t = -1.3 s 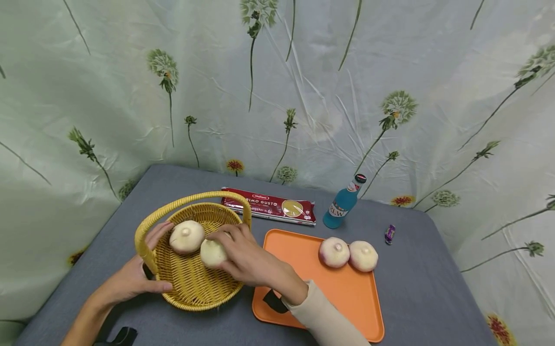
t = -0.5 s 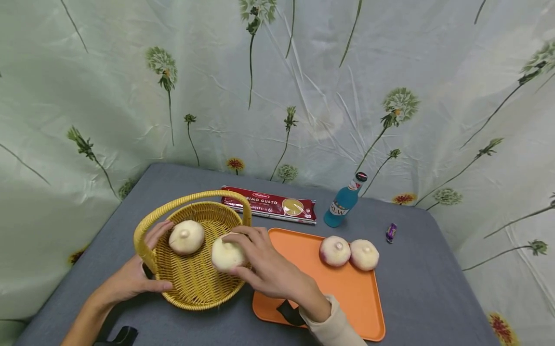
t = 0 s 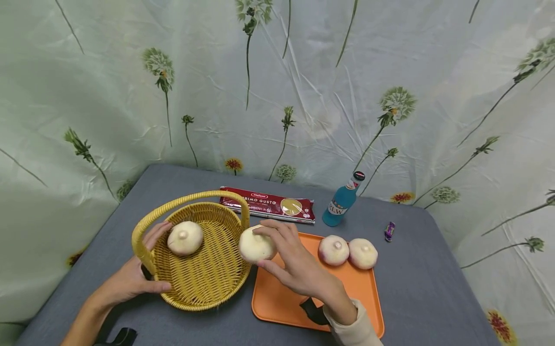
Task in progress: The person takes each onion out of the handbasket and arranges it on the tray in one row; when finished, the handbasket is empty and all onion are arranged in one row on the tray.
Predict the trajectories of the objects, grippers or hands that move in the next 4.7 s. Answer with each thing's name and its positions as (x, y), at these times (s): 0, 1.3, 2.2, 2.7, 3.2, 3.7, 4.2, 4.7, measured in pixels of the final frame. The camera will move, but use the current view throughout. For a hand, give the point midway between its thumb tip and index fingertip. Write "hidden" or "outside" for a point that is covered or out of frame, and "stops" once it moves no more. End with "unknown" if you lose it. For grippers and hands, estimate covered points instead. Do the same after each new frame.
pale peeled onion: (257, 244) (299, 238) (300, 242) (302, 244) stops
right hand: (251, 250) (296, 239) (296, 245) (299, 248) (301, 247) (300, 243) (285, 249) (249, 257)

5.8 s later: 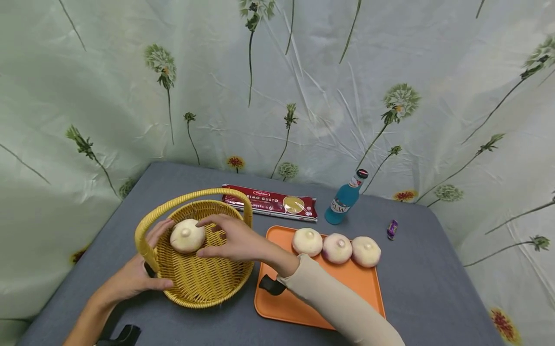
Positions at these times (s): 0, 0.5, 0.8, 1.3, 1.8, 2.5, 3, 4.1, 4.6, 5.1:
pale peeled onion: (187, 236) (188, 237) (188, 237) (187, 237) (185, 243) (187, 243) (197, 250) (229, 256) (260, 246) (273, 235)
right hand: (193, 241) (180, 237) (179, 238) (179, 238) (178, 243) (179, 244) (186, 250) (227, 256) (255, 246) (269, 235)

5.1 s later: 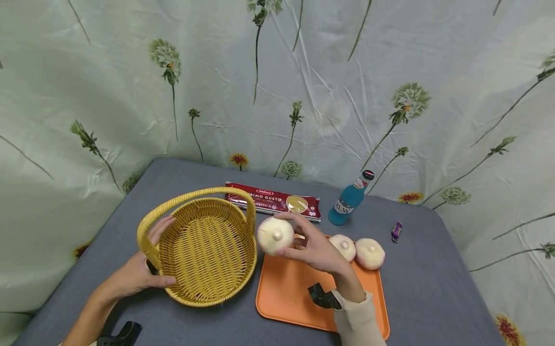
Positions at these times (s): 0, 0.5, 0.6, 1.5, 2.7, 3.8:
pale peeled onion: (276, 235) (286, 233) (288, 232) (287, 230) (285, 234) (282, 236)

